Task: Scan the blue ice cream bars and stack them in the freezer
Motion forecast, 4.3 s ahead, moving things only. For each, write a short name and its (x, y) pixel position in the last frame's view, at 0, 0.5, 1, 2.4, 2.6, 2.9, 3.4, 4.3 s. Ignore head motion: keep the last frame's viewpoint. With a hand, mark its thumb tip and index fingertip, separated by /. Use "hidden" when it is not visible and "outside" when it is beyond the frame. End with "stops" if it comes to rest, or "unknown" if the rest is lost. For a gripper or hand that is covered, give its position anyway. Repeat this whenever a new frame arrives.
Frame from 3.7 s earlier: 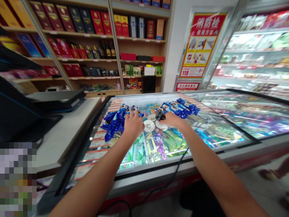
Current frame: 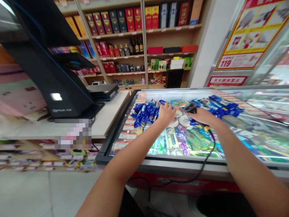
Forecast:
black and yellow barcode scanner: (193, 110) (195, 113) (193, 113) (198, 106) (197, 109) (202, 111) (198, 108) (202, 101)
blue ice cream bar: hidden hidden hidden hidden hidden (195, 117) (187, 127) (166, 107)
left hand: (176, 118)/(174, 110) (160, 112)/(162, 108) (168, 111)/(165, 110) (162, 117)/(165, 112) (163, 118)/(162, 113) (174, 119)/(174, 116) (192, 131)/(186, 120) (168, 104)/(169, 104)
right hand: (186, 114)/(190, 116) (187, 114)/(192, 119) (185, 117)/(190, 118) (192, 109)/(195, 112) (192, 110)/(197, 112) (194, 110)/(199, 114) (192, 106)/(194, 109) (197, 103)/(196, 107)

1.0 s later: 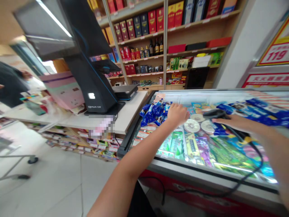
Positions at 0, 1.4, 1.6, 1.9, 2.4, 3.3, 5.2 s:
black and yellow barcode scanner: (221, 119) (228, 110) (227, 114) (234, 116) (229, 113) (237, 105) hidden
blue ice cream bar: hidden hidden hidden (223, 124) (211, 134) (187, 109) hidden
left hand: (189, 114)/(185, 112) (181, 119)/(185, 115) (182, 120)/(181, 115) (196, 123)/(195, 119) (219, 139)/(210, 126) (190, 106)/(191, 106) (203, 120)/(201, 118)
right hand: (210, 122)/(216, 124) (219, 113)/(224, 118) (220, 115)/(227, 117) (223, 115)/(229, 120) (220, 110)/(223, 113) (229, 108)/(227, 111) unknown

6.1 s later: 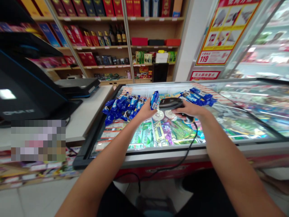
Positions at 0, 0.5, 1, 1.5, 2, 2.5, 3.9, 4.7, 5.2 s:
black and yellow barcode scanner: (176, 107) (188, 99) (183, 103) (183, 100) (184, 99) (184, 100) (179, 97) (176, 99) (174, 101)
blue ice cream bar: (154, 101) (136, 94) (137, 99) (137, 99) hidden hidden hidden hidden hidden
blue ice cream bar: hidden hidden hidden (166, 109) (152, 95) (137, 90) (129, 96) hidden hidden
left hand: (155, 110)/(156, 99) (138, 102)/(140, 94) (160, 113)/(160, 107) (159, 114)/(162, 107) (147, 101)/(151, 94) (136, 95)/(137, 88) (143, 97)/(149, 99) (140, 99)/(145, 90) (137, 102)/(138, 100)
right hand: (170, 113)/(178, 115) (182, 99)/(187, 102) (176, 103)/(179, 105) (175, 100)/(180, 103) (177, 100)/(181, 103) (178, 99)/(181, 103) (173, 100)/(175, 102) (172, 105)/(175, 107) (167, 106)/(171, 108)

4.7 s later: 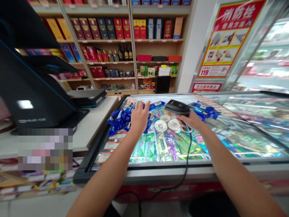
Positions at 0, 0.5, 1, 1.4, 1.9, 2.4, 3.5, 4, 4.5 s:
black and yellow barcode scanner: (180, 112) (177, 114) (187, 107) (192, 114) (189, 115) (192, 113) (190, 113) (185, 121) (187, 118)
blue ice cream bar: (154, 106) (151, 108) (145, 102) (138, 108) hidden hidden hidden hidden hidden
blue ice cream bar: hidden hidden hidden hidden hidden (168, 121) (155, 104) (147, 109) hidden
left hand: (144, 111)/(149, 102) (141, 113)/(142, 111) (142, 111)/(139, 103) (140, 113)/(134, 111) (157, 117)/(156, 113) (167, 130)/(169, 123) (152, 110)/(157, 109) (151, 116)/(149, 112) (155, 120)/(154, 115)
right hand: (175, 118)/(179, 120) (171, 118)/(175, 120) (182, 106)/(183, 111) (187, 113)/(194, 118) (186, 112)/(186, 118) (187, 110)/(189, 117) (187, 115)/(187, 119) (180, 119)/(182, 121) (181, 115)/(182, 119)

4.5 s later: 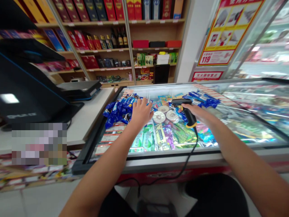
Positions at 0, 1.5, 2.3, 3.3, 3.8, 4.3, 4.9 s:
black and yellow barcode scanner: (186, 108) (187, 105) (196, 102) (193, 103) (191, 103) (193, 106) (193, 112)
blue ice cream bar: hidden (156, 100) (159, 109) (155, 108) (157, 112) (157, 112) hidden
blue ice cream bar: hidden hidden hidden hidden (175, 112) (174, 113) (163, 104)
left hand: (153, 111)/(151, 107) (153, 102)/(153, 104) (155, 110)/(170, 118) (163, 119)/(160, 116) (171, 121)/(173, 117) (171, 123)/(171, 117) (162, 114)/(160, 109)
right hand: (180, 105)/(180, 110) (182, 107)/(184, 110) (194, 100)/(195, 106) unknown

